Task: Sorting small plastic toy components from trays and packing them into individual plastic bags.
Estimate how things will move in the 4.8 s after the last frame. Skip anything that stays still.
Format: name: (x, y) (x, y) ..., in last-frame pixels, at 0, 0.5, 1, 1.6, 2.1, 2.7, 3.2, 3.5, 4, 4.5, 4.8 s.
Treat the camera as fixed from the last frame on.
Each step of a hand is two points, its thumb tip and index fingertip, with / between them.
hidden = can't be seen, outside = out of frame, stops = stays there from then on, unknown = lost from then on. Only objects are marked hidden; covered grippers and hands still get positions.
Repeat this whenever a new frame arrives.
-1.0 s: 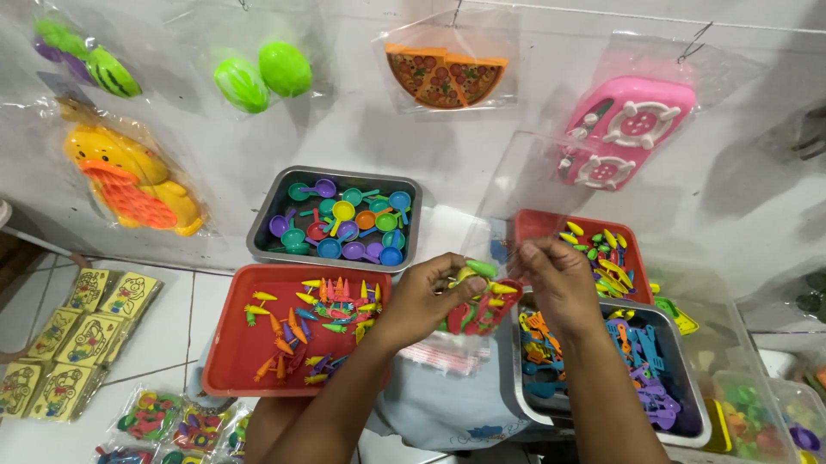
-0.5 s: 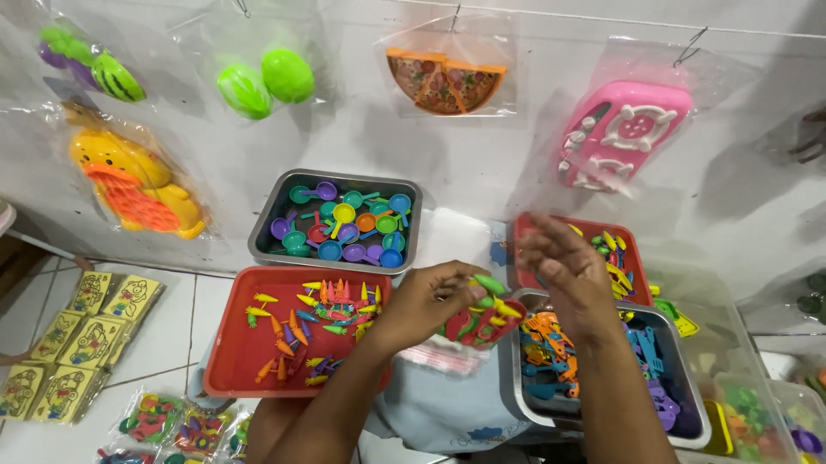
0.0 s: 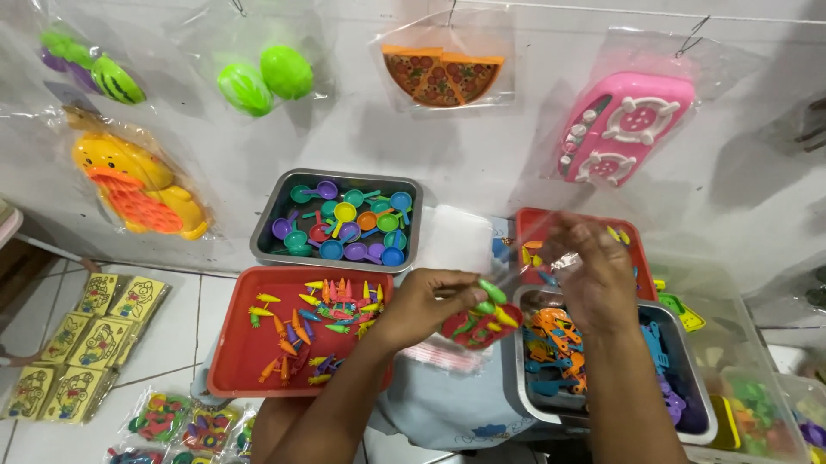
clear plastic bag of colorful toy pieces: (483, 314) (482, 284) (467, 287) (468, 281) (475, 287) (463, 283) (499, 291) (509, 297) (485, 258) (482, 255) (483, 245)
left hand: (475, 297)/(482, 276) (464, 269)/(463, 241) (457, 266)/(457, 256) (444, 252)/(448, 242) (452, 267)/(451, 243) (439, 258)/(443, 249) (482, 305)/(456, 215) (489, 308)/(481, 246) (480, 289)/(461, 227) (485, 295)/(466, 236) (485, 291)/(466, 247)
right hand: (573, 234)/(562, 212) (534, 251)/(529, 244) (529, 261)/(524, 253) (519, 259)/(519, 236) (521, 259)/(522, 245) (505, 276)/(501, 265) (539, 264)/(542, 255) (552, 260)/(551, 222) (501, 298)/(515, 230) (501, 289)/(513, 242) (499, 282)/(501, 262)

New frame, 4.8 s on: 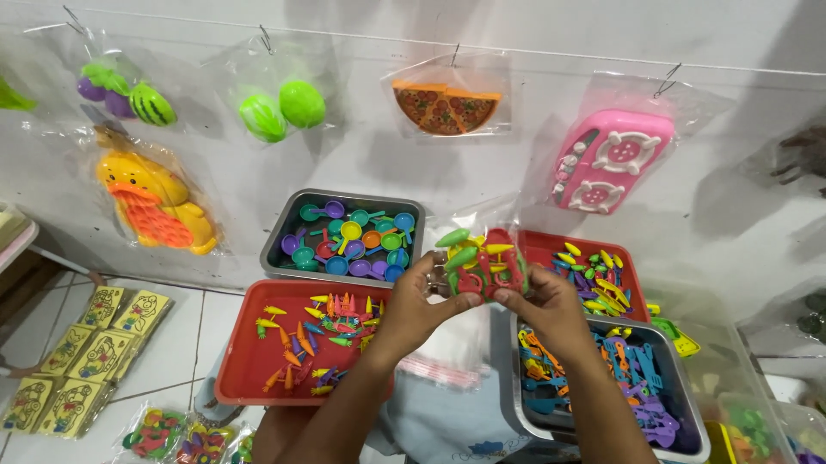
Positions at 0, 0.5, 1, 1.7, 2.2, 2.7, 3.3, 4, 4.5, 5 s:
clear plastic bag of colorful toy pieces: (481, 262) (509, 283) (491, 311) (499, 292) (497, 272) (474, 290) (487, 291) (487, 293) (476, 288) (464, 274)
left hand: (483, 304)/(465, 263) (460, 293)/(464, 264) (450, 278)/(450, 255) (440, 311)/(446, 242) (478, 310)/(472, 297) (475, 301)/(480, 265) (493, 313)/(503, 271) (496, 322)/(505, 279) (476, 293)/(479, 266) (461, 293)/(454, 257)
right hand: (497, 297)/(499, 279) (506, 320)/(505, 290) (498, 349)/(492, 319) (504, 326)/(498, 296) (511, 292)/(509, 266) (488, 300)/(512, 261) (447, 347)/(479, 257) (449, 358)/(476, 260) (459, 327)/(502, 251) (507, 296)/(506, 271)

